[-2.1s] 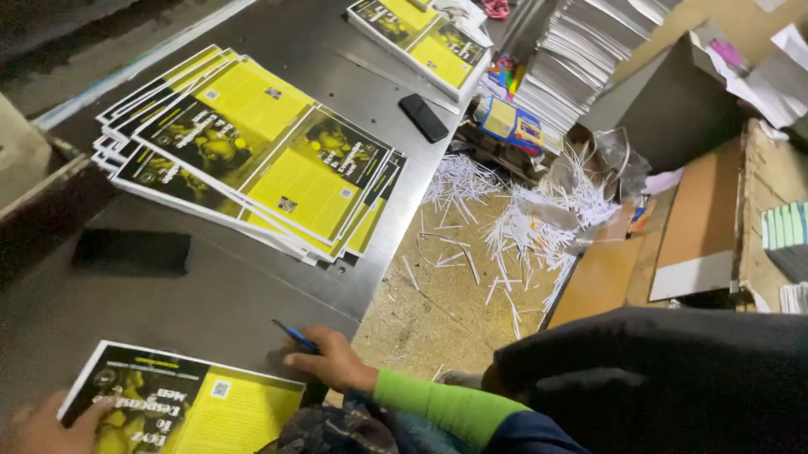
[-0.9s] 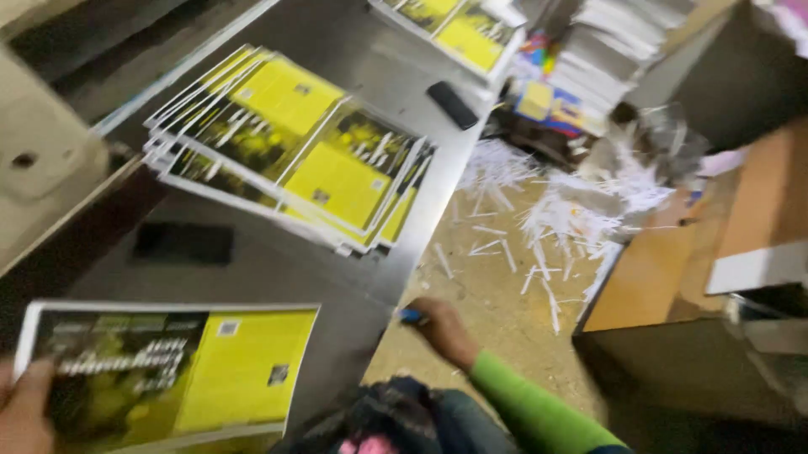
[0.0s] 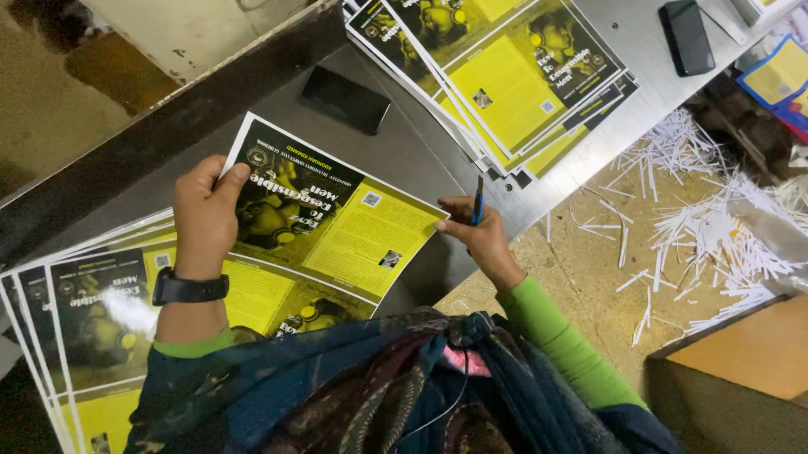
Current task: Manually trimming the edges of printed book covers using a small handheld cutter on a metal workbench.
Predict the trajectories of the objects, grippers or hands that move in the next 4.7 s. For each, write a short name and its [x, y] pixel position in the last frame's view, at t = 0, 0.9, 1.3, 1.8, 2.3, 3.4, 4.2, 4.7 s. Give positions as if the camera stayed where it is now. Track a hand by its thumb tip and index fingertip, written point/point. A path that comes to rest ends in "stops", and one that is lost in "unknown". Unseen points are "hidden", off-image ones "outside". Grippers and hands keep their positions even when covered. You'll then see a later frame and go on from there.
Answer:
yellow and black book cover sheet: [303, 271] [225, 225] [290, 263] [320, 254] [312, 259] [315, 253] [311, 256] [308, 258]
blue handheld cutter: [477, 204] [406, 207] [433, 235] [443, 215] [345, 149] [315, 142] [339, 164] [367, 189]
left hand: [242, 168]/[244, 176] [12, 203]/[29, 242] [160, 250]/[111, 231] [324, 184]/[296, 134] [305, 180]/[281, 134] [303, 175]/[288, 138] [305, 179]/[286, 138] [320, 196]/[282, 138]
right hand: [435, 230]/[447, 201] [407, 233]/[384, 215] [412, 254]/[411, 236] [443, 232]/[436, 214] [351, 169]/[351, 152] [322, 153]/[306, 137] [349, 176]/[334, 163] [377, 202]/[362, 189]

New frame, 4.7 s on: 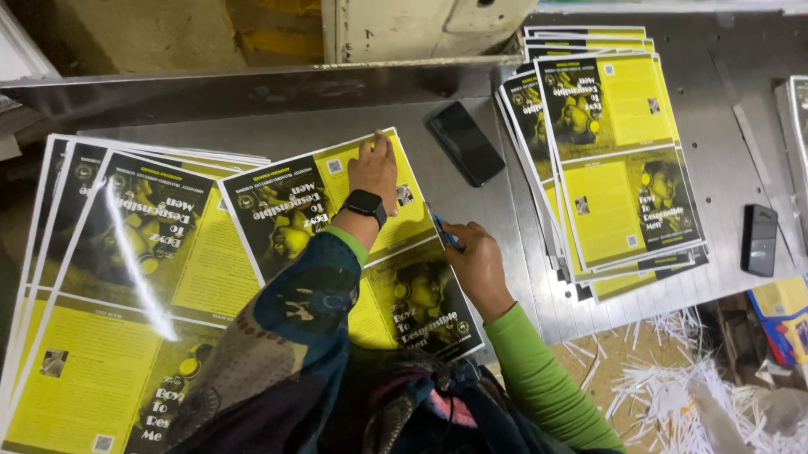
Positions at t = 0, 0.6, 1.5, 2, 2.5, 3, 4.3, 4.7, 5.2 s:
yellow and black book cover sheet: [350, 265] [347, 268] [352, 267] [349, 268] [346, 264] [340, 266] [354, 263] [370, 277] [375, 289]
blue handheld cutter: [446, 232] [439, 217] [440, 225] [453, 256] [464, 286] [484, 330] [518, 350] [481, 248] [527, 126]
left hand: [391, 213]/[387, 145] [389, 210]/[407, 184] [396, 214]/[410, 183] [424, 227]/[410, 183] [428, 243]/[409, 183] [431, 253]/[408, 180] [353, 171]/[329, 129] [366, 162]/[361, 153] [373, 183]/[378, 176]
right hand: [449, 249]/[441, 230] [441, 232]/[436, 209] [443, 239]/[436, 218] [456, 271]/[448, 250] [468, 302]/[460, 281] [485, 340]/[476, 318] [517, 372]/[515, 366] [447, 265]/[469, 243] [478, 139]/[487, 129]

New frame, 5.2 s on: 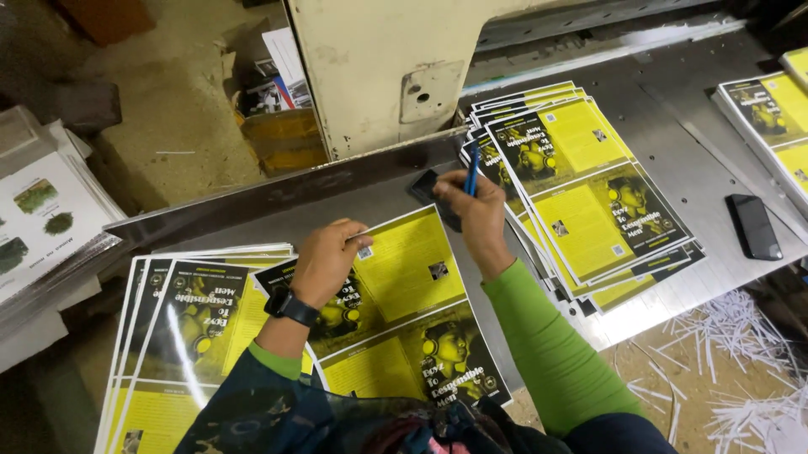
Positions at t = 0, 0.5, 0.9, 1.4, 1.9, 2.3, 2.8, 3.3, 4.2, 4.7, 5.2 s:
yellow and black book cover sheet: [385, 328] [390, 325] [386, 325] [389, 324] [393, 321] [361, 317] [325, 349] [332, 334] stops
blue handheld cutter: [472, 172] [474, 196] [523, 218] [526, 207] [493, 233] [555, 270] [637, 352] [586, 329] [410, 242] stops
left hand: [367, 240]/[371, 235] [375, 234]/[374, 233] [367, 229]/[367, 230] [370, 228]/[373, 230] [369, 230]/[367, 232] [308, 218]/[304, 214] [201, 339]/[191, 339] [231, 365]/[177, 343] [390, 271]/[393, 233] [395, 272]/[394, 233] [399, 269]/[397, 234]
right hand: [438, 189]/[444, 181] [436, 218]/[448, 207] [487, 222]/[490, 221] [490, 208]/[497, 208] [453, 241]/[461, 237] [521, 280]/[522, 274] [614, 370]/[627, 353] [583, 340]/[578, 331] [413, 252]/[407, 236] [411, 249]/[404, 233] [415, 255]/[408, 241]

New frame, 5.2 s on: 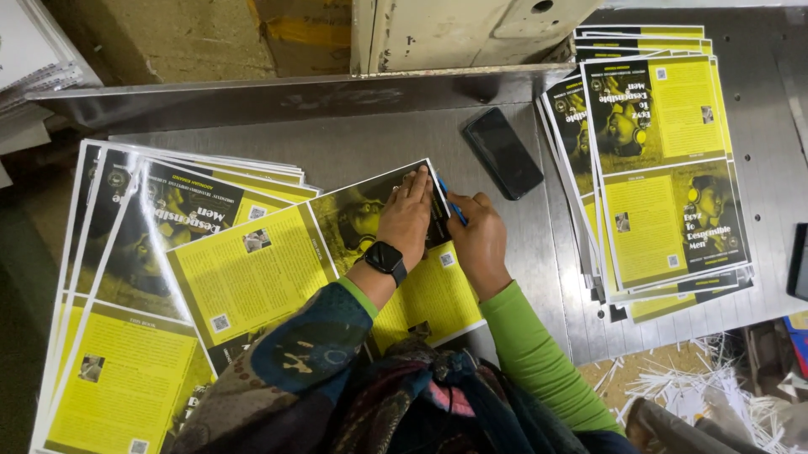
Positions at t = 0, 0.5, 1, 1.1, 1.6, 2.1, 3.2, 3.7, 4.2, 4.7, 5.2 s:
yellow and black book cover sheet: [338, 277] [338, 280] [338, 279] [337, 279] [338, 278] [336, 279] [334, 277] [333, 274] [331, 273] [331, 306] [350, 320]
blue handheld cutter: [452, 202] [464, 235] [475, 263] [476, 270] [485, 279] [484, 283] [491, 306] [503, 341] [511, 360] [526, 337] [491, 278]
left hand: [420, 218]/[431, 178] [419, 220]/[430, 179] [439, 254]/[432, 180] [446, 259]/[432, 180] [450, 261]/[433, 181] [449, 260]/[433, 181] [457, 265]/[433, 181] [462, 272]/[429, 178] [457, 269]/[428, 177] [408, 218]/[387, 196] [427, 235]/[423, 231]
right hand: [452, 218]/[448, 198] [464, 248]/[459, 229] [477, 279]/[472, 261] [479, 285]/[473, 267] [487, 294]/[483, 272] [486, 295]/[480, 274] [493, 319]/[486, 300] [503, 351]/[500, 329] [514, 376]/[512, 356] [493, 348]/[509, 336] [461, 291]/[470, 284]

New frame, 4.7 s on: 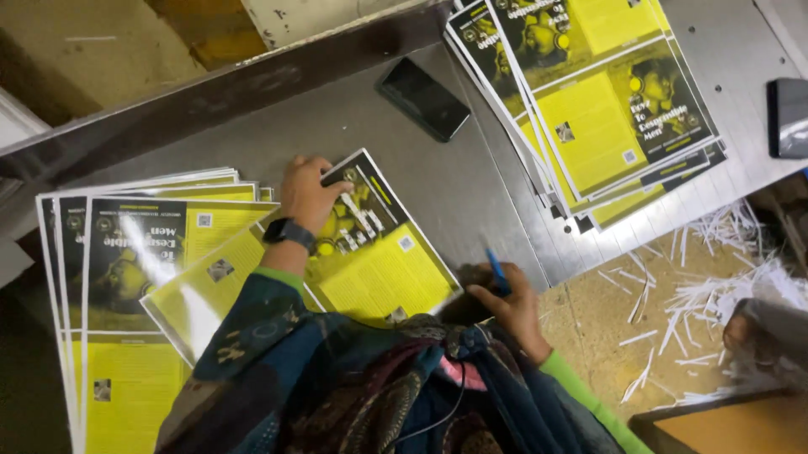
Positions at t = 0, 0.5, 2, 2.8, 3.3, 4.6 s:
yellow and black book cover sheet: [303, 285] [312, 290] [305, 274] [316, 278] [321, 279] [349, 300]
blue handheld cutter: [496, 269] [444, 220] [501, 283] [652, 323] [587, 299] [523, 161]
left hand: [354, 185]/[329, 170] [360, 193]/[356, 190] [330, 168]/[326, 165] [337, 172]/[335, 171] [363, 179]/[357, 176] [425, 200]/[419, 196]
right hand: [466, 287]/[481, 272] [419, 240]/[425, 231] [487, 298]/[491, 292] [635, 330]/[655, 322] [533, 302]/[551, 282] [479, 174]/[482, 173]

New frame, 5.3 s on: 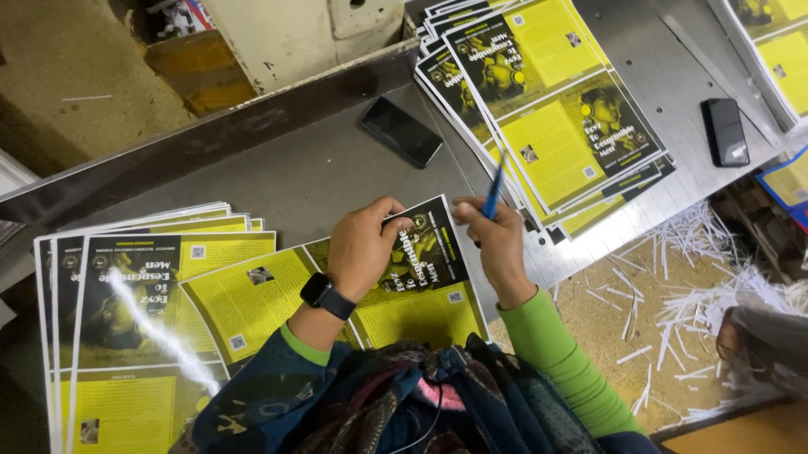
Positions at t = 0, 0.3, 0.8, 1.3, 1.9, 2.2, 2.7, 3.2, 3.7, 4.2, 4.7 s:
yellow and black book cover sheet: [338, 313] [341, 314] [345, 314] [346, 313] [349, 319] [348, 319] [357, 321] [358, 318] [314, 260] [307, 210] [321, 248]
blue handheld cutter: [494, 190] [510, 190] [501, 207] [497, 220] [493, 235] [523, 235] [500, 245] [501, 240] [607, 267] [652, 331] [651, 346]
left hand: [411, 222]/[404, 219] [413, 222]/[406, 219] [420, 226]/[413, 221] [423, 222]/[415, 220] [423, 227]/[416, 224] [420, 226]/[414, 224] [430, 232]/[423, 230] [434, 230]/[427, 227] [388, 182]/[383, 177] [419, 222]/[410, 224] [418, 274]/[423, 263]
right hand: [458, 207]/[459, 204] [469, 206]/[470, 203] [469, 221]/[469, 220] [460, 239]/[466, 231] [459, 253]/[466, 246] [490, 254]/[492, 249] [476, 264]/[477, 258] [476, 260]/[478, 254] [575, 275]/[570, 269] [653, 320]/[628, 317] [649, 341]/[628, 332]

